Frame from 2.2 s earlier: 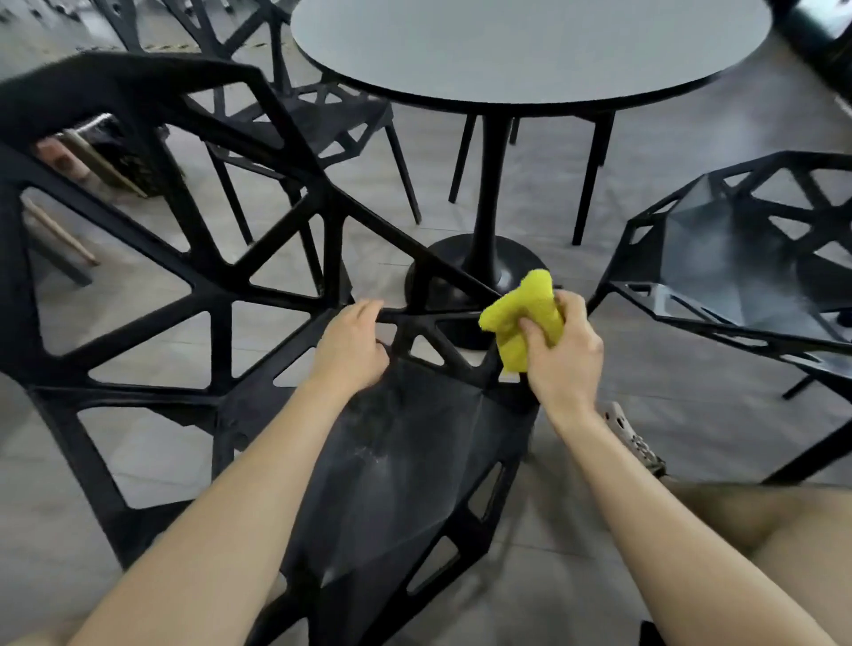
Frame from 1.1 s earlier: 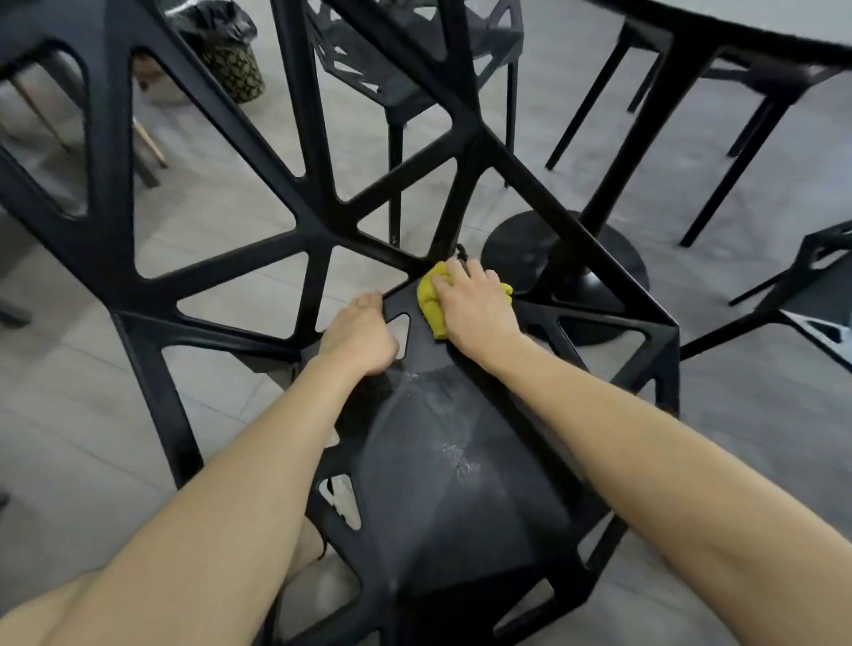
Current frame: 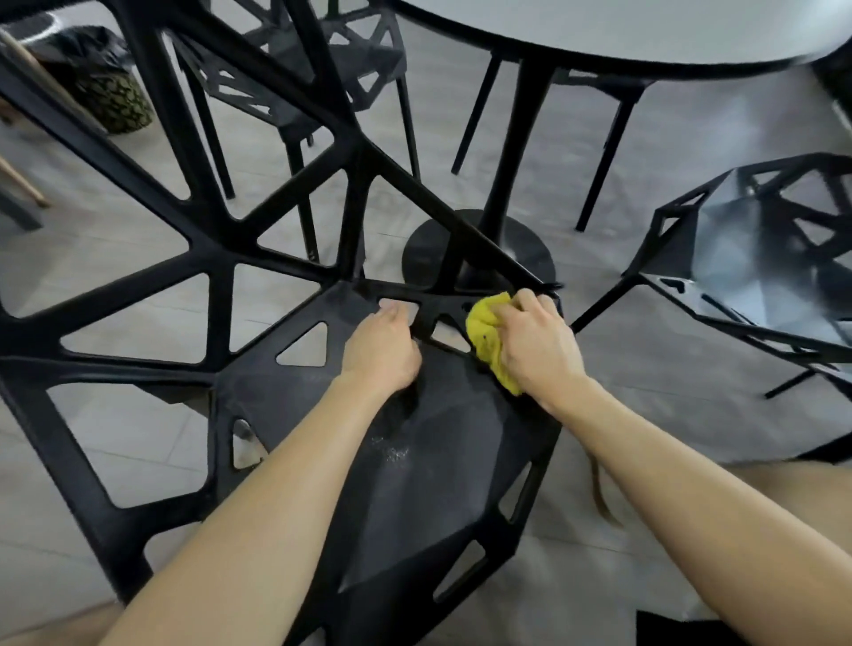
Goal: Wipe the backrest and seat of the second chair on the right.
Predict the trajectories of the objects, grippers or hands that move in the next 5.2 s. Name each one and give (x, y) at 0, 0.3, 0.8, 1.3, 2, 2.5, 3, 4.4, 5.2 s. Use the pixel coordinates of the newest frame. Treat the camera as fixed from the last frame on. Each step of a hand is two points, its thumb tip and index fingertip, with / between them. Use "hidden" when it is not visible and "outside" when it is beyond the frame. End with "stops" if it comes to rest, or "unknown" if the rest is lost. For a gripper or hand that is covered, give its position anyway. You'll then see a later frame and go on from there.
yellow cleaning cloth: (491, 336) (510, 321) (493, 422) (505, 426) (450, 433) (466, 422) (423, 397) (396, 345) (385, 364)
black geometric cut-out chair: (296, 326) (300, 328) (308, 332) (301, 353) (301, 353) (297, 366) (299, 346) (305, 315) (299, 304)
left hand: (402, 343)/(400, 324) (423, 343)/(426, 310) (426, 358)/(424, 310) (489, 434)/(455, 431) (383, 478)/(376, 445) (259, 531)/(250, 552) (240, 506)/(223, 532) (217, 448)/(197, 478) (216, 428)/(196, 459)
right hand: (503, 329)/(496, 322) (521, 320)/(511, 306) (485, 450)/(499, 406) (535, 445)/(546, 373) (448, 435)/(470, 408) (451, 495)/(456, 431) (407, 335)/(424, 350) (373, 381)/(371, 336) (365, 392)/(367, 347)

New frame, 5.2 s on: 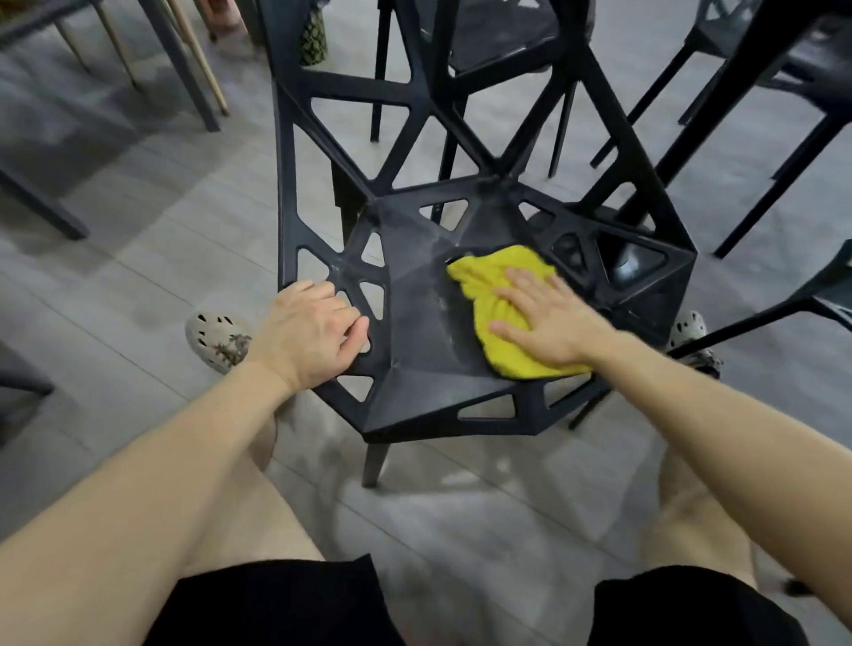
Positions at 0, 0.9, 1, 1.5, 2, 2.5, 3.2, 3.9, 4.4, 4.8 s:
yellow cleaning cloth: (513, 306) (483, 277) (424, 323) (504, 220) (505, 244) (471, 204) (417, 325) (396, 342) (386, 345) (369, 333)
black geometric cut-out chair: (453, 226) (448, 217) (446, 214) (445, 209) (445, 205) (442, 200) (445, 206) (443, 212) stops
left hand: (361, 308)/(337, 330) (346, 291)/(325, 315) (340, 285)/(318, 309) (342, 285)/(319, 312) (344, 287)/(321, 311) (346, 286)/(323, 309) (343, 283)/(323, 308) (342, 283)/(322, 306) (336, 276)/(316, 300) (334, 276)/(314, 301)
right hand: (491, 323)/(495, 289) (451, 289)/(468, 256) (400, 341)/(407, 301) (470, 230)/(500, 199) (477, 256)/(488, 225) (451, 209)/(461, 185) (402, 349)/(396, 308) (374, 359)/(389, 321) (366, 363)/(383, 324) (333, 364)/(360, 323)

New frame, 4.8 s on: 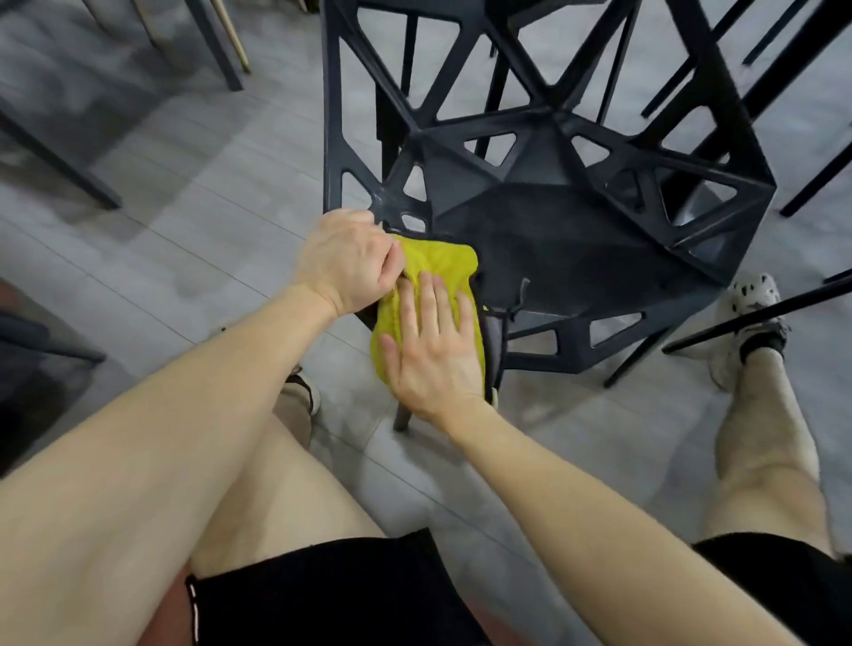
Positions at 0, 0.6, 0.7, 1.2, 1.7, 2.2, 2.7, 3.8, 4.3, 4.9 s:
yellow cleaning cloth: (426, 300) (491, 309) (573, 294) (576, 302) (565, 309) (508, 142) (582, 276) (511, 295) (532, 283) (513, 209)
black geometric cut-out chair: (503, 173) (503, 170) (503, 170) (519, 157) (507, 156) (492, 147) (500, 149) (501, 155) (501, 154) (492, 157)
left hand: (389, 239)/(368, 266) (390, 236)/(368, 264) (391, 236)/(368, 263) (494, 273)/(471, 264) (474, 280)/(452, 247) (471, 276)/(447, 248) (468, 261)/(444, 237) (456, 274)/(437, 247) (453, 274)/(442, 246) (444, 269)/(445, 237)
right hand: (391, 333)/(415, 289) (472, 331)/(481, 283) (552, 302)/(567, 266) (580, 319)/(580, 271) (544, 343)/(546, 294) (485, 152)/(497, 121) (567, 290)/(564, 253) (493, 310)/(497, 275) (521, 304)/(517, 274) (485, 224)/(491, 189)

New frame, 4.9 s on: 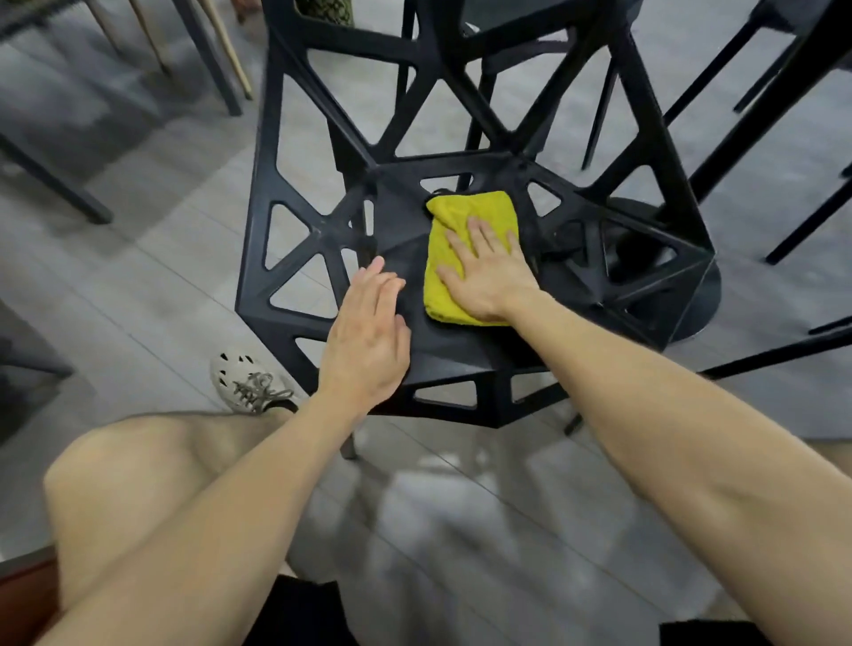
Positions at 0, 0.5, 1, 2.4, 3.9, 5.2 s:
yellow cleaning cloth: (470, 253) (514, 290) (519, 276) (425, 264) (331, 140) (349, 303)
black geometric cut-out chair: (446, 202) (452, 242) (453, 233) (465, 221) (470, 216) (465, 224)
left hand: (388, 313)/(393, 280) (404, 374)/(404, 336) (444, 376)/(408, 317) (316, 212)/(293, 187) (243, 193)/(283, 206) (244, 190)/(281, 215)
right hand: (438, 267)/(451, 232) (490, 298)/(496, 260) (503, 282)/(510, 247) (429, 287)/(423, 229) (350, 161)/(330, 121) (407, 308)/(342, 284)

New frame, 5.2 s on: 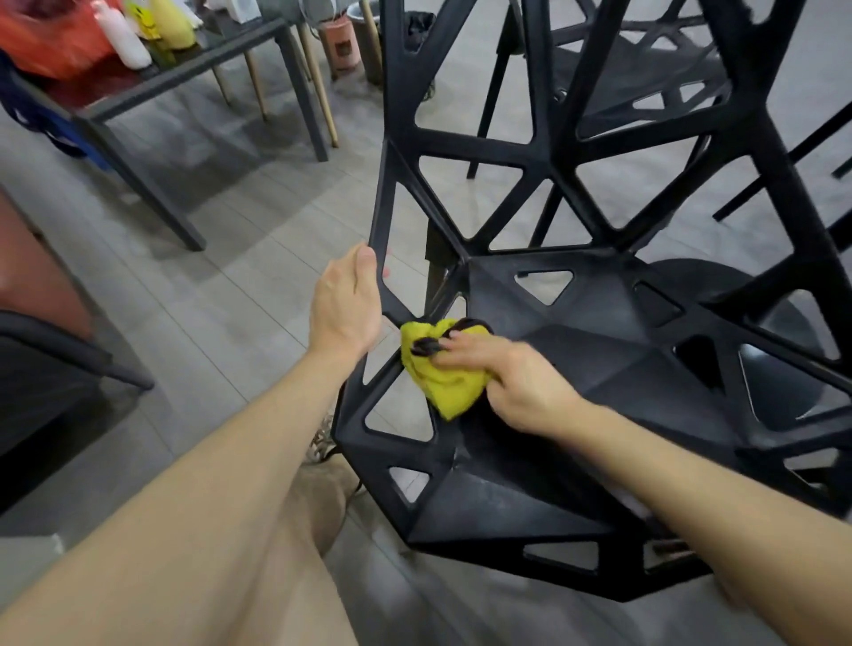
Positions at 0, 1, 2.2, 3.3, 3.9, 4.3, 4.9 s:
yellow cleaning cloth: (443, 362) (449, 335) (437, 398) (440, 385) (459, 502) (441, 318) (380, 412)
black geometric cut-out chair: (559, 286) (564, 283) (565, 291) (562, 294) (561, 297) (560, 300) (566, 304)
left hand: (360, 247)/(384, 269) (342, 322)/(386, 358) (343, 319)/(387, 361) (342, 316)/(382, 360) (349, 315)/(383, 363) (352, 340)/(355, 353) (358, 334)/(357, 352)
right hand: (503, 374)/(438, 343) (488, 365)/(440, 333) (491, 423)/(431, 402) (458, 438)/(433, 389) (494, 571)/(445, 514) (457, 365)/(447, 331) (408, 452)/(352, 401)

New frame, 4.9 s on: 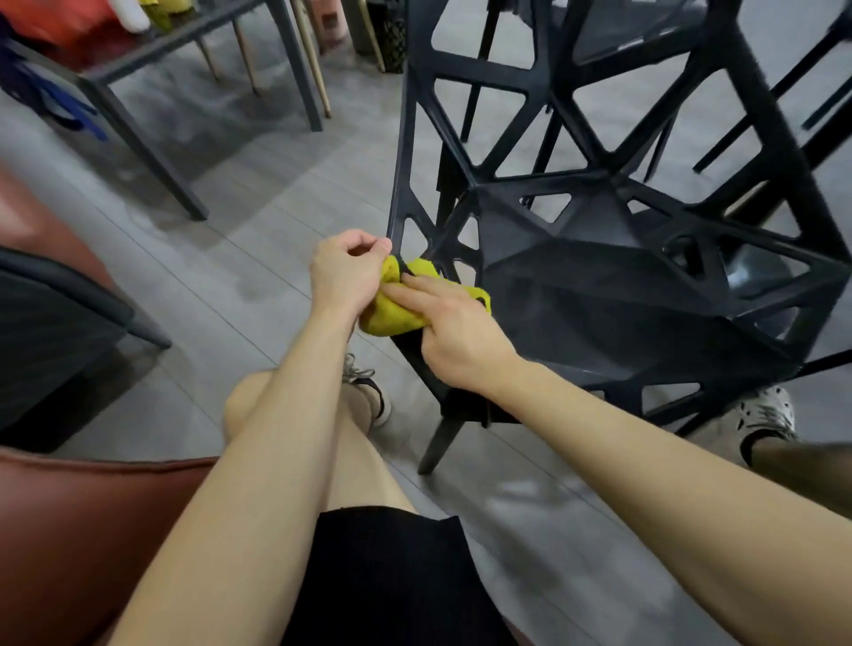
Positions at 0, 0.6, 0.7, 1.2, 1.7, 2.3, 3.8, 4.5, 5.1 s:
yellow cleaning cloth: (413, 297) (437, 328) (480, 364) (467, 369) (404, 191) (409, 287) (542, 325) (550, 336) (705, 331)
black geometric cut-out chair: (566, 216) (568, 220) (569, 219) (570, 217) (566, 204) (572, 203) (575, 188) (568, 191) (610, 186)
left hand: (387, 238)/(388, 254) (386, 243)/(387, 256) (386, 245)/(387, 257) (389, 246)/(389, 255) (319, 234)/(376, 265) (337, 228)/(385, 248) (387, 199)/(409, 240) (388, 249)/(424, 304) (540, 301)/(546, 366)
right hand: (439, 328)/(387, 290) (437, 378)/(388, 353) (496, 425)/(440, 411) (503, 419)/(445, 405) (420, 247)/(387, 204) (451, 320)/(398, 302) (558, 370)/(526, 345) (524, 426)/(534, 348) (689, 364)/(690, 337)

